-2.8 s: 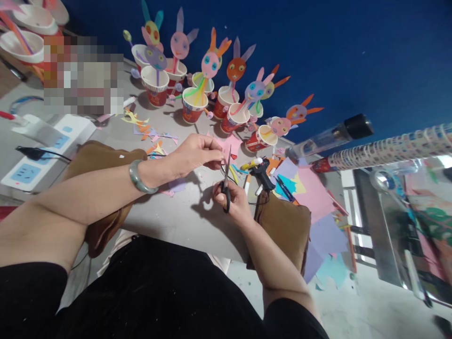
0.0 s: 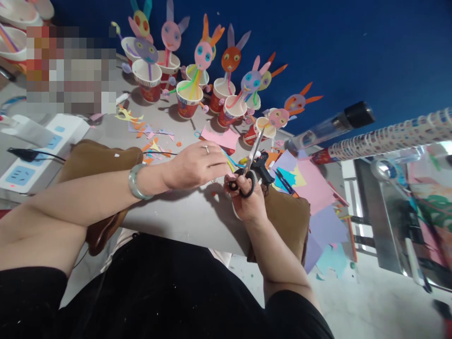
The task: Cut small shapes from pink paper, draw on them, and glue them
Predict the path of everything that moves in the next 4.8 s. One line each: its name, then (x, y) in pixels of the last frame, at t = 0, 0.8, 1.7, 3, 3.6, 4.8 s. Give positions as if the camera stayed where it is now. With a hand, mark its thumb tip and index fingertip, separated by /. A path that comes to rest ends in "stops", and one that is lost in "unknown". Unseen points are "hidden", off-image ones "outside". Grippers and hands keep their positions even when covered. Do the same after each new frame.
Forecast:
black-handled scissors: (248, 168) hidden (276, 165) (227, 175) (227, 174) (247, 171)
small pink paper cutout: (230, 174) (224, 175) (223, 150) (223, 154) (222, 154) (229, 175)
left hand: (223, 171)/(222, 179) (224, 173)/(222, 175) (223, 148)/(221, 148) (222, 152)/(220, 153) (221, 152)/(220, 154) (230, 176)/(231, 164)

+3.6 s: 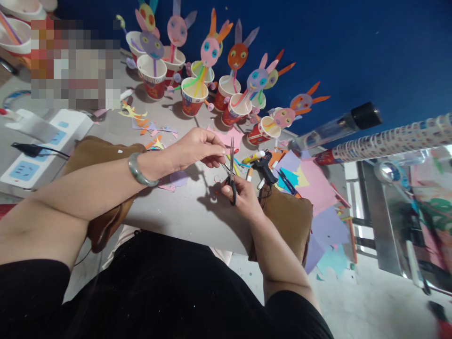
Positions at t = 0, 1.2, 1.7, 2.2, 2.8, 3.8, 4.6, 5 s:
black-handled scissors: (232, 173) (252, 170) (266, 169) (247, 174) (247, 171) (239, 175) (246, 172) (247, 171)
small pink paper cutout: (227, 153) (234, 175) (225, 145) (226, 186) (228, 177) (221, 183) (225, 178) (224, 180)
left hand: (226, 151)/(225, 153) (234, 176)/(236, 163) (228, 147)/(224, 156) (222, 189)/(221, 192) (227, 179)/(225, 176) (214, 181)/(215, 184) (220, 177)/(220, 180) (218, 176)/(219, 181)
right hand: (220, 185)/(228, 192) (232, 176)/(234, 178) (239, 174)/(240, 180) (223, 182)/(229, 187) (224, 180)/(227, 183) (215, 188)/(229, 192) (223, 180)/(223, 184) (224, 180)/(228, 185)

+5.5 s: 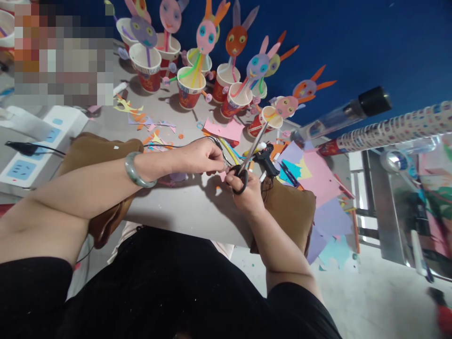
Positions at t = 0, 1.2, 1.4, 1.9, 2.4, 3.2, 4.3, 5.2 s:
black-handled scissors: (246, 164) (344, 172) (335, 173) (331, 167) (354, 303) (244, 159) (230, 170) (233, 170)
small pink paper cutout: (224, 174) (227, 150) (226, 144) (224, 142) (227, 145) (220, 122) (220, 120) (224, 141)
left hand: (221, 166)/(217, 173) (229, 153)/(226, 156) (228, 147)/(225, 149) (227, 145)/(223, 142) (228, 140)/(226, 140) (223, 121)/(219, 126) (222, 119)/(217, 125) (230, 142)/(222, 145)
right hand: (224, 174)/(227, 180) (329, 148)/(319, 168) (361, 157)/(333, 169) (327, 167)/(320, 174) (374, 276)/(351, 277) (236, 177)/(231, 176) (237, 191)/(225, 194) (246, 189)/(228, 196)

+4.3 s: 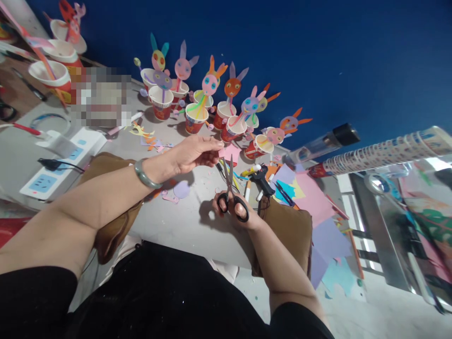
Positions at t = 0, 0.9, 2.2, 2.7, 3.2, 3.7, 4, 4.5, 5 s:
black-handled scissors: (230, 188) (233, 188) (233, 190) (233, 189) (232, 189) (245, 181) (238, 184) (248, 181) (251, 180)
small pink paper cutout: (222, 146) (225, 163) (222, 168) (221, 166) (220, 168) (222, 185) (219, 188) (222, 190) (229, 187)
left hand: (223, 146)/(219, 150) (231, 164)/(224, 167) (226, 176)/(221, 176) (225, 175)/(220, 176) (226, 179)/(220, 178) (219, 186)/(216, 188) (215, 195)/(209, 195) (218, 193)/(215, 194) (231, 189)/(229, 188)
right hand: (237, 207)/(226, 210) (245, 205)/(228, 213) (248, 202)/(233, 215) (245, 202)/(236, 214) (245, 201)/(236, 215) (224, 189)/(228, 188) (215, 192)/(222, 190) (227, 185)/(228, 191) (228, 183)/(230, 188)

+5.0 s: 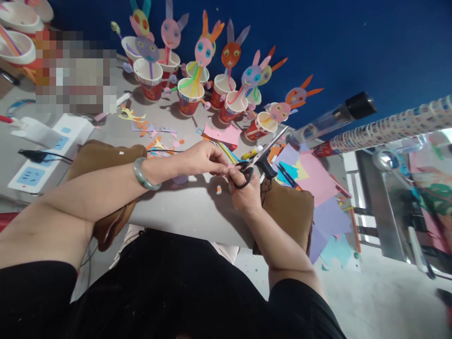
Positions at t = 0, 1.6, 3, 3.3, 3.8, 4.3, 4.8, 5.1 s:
black-handled scissors: (253, 162) (215, 124) (173, 172) (177, 173) (233, 170) (237, 167) (230, 167) (229, 169)
pink paper scrap strip: hidden hidden (174, 72) (174, 73) (214, 127) (224, 146) (225, 152) (225, 155)
purple paper oval: (179, 180) (223, 135) (181, 170) (181, 174) stops
right hand: (228, 167)/(230, 172) (213, 135)/(216, 128) (176, 169)/(187, 161) (185, 169)/(195, 165) (214, 178)/(222, 175) (220, 175)/(226, 173) (220, 186)/(220, 184) (219, 188)/(220, 186)

